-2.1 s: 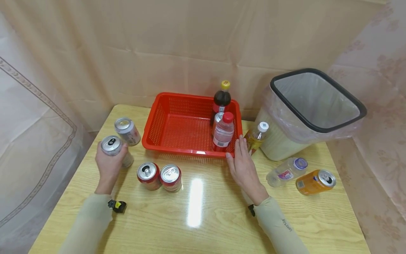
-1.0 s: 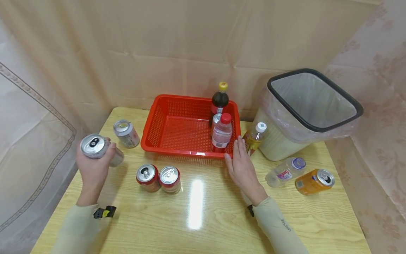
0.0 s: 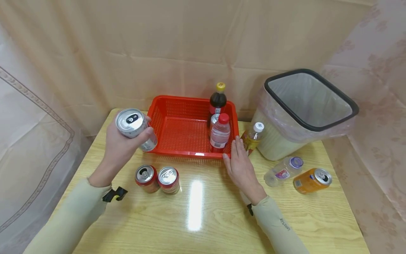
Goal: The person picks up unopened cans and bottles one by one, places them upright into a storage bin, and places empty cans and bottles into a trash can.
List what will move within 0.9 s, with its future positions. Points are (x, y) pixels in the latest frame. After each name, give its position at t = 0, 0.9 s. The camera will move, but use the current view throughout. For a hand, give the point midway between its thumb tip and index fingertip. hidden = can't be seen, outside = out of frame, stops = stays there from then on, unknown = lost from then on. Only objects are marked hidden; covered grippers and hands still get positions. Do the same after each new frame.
tall silver can with black tab: (136, 130) (175, 108)
left hand: (148, 122) (184, 98)

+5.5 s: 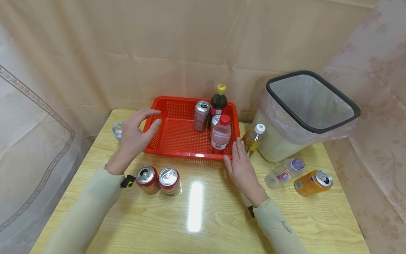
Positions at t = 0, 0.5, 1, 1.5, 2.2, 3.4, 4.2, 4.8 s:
white and pink can with gold tab: (118, 131) (118, 131) (118, 131) (118, 131) (125, 134) (125, 134) (119, 129) (120, 122)
left hand: (160, 117) (137, 123) (120, 126) (117, 126) (124, 124) (126, 126) (121, 120) (125, 114)

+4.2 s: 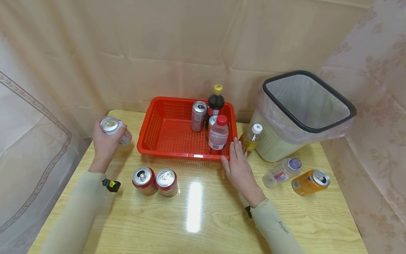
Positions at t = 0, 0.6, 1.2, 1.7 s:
white and pink can with gold tab: (115, 131) (116, 123) (140, 116) (167, 113)
left hand: (118, 121) (121, 115) (147, 110) (173, 108)

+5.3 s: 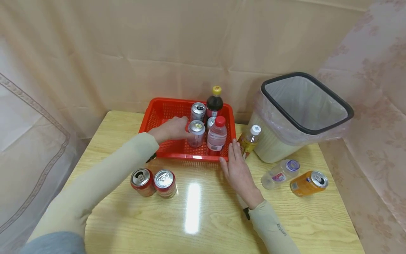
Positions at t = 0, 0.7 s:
left hand: (194, 132) (185, 126)

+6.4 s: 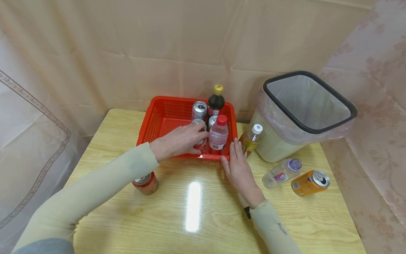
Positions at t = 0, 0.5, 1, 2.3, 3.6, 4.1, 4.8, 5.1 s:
left hand: (205, 146) (204, 142) (206, 144) (198, 135) (148, 131) (136, 139) (130, 164) (142, 174)

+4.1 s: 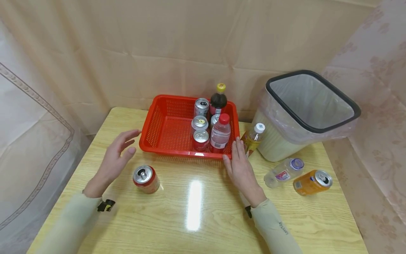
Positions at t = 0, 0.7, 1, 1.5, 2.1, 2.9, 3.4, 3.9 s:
opened red cola can: (146, 179) (146, 179) (146, 179) (147, 178) (148, 177) (148, 177) (155, 161) (187, 146)
left hand: (139, 138) (133, 162) (145, 172) (153, 174) (155, 173) (155, 171) (164, 158) (197, 144)
right hand: (229, 148) (228, 148) (229, 148) (241, 150) (325, 145) (359, 110) (348, 113) (354, 109)

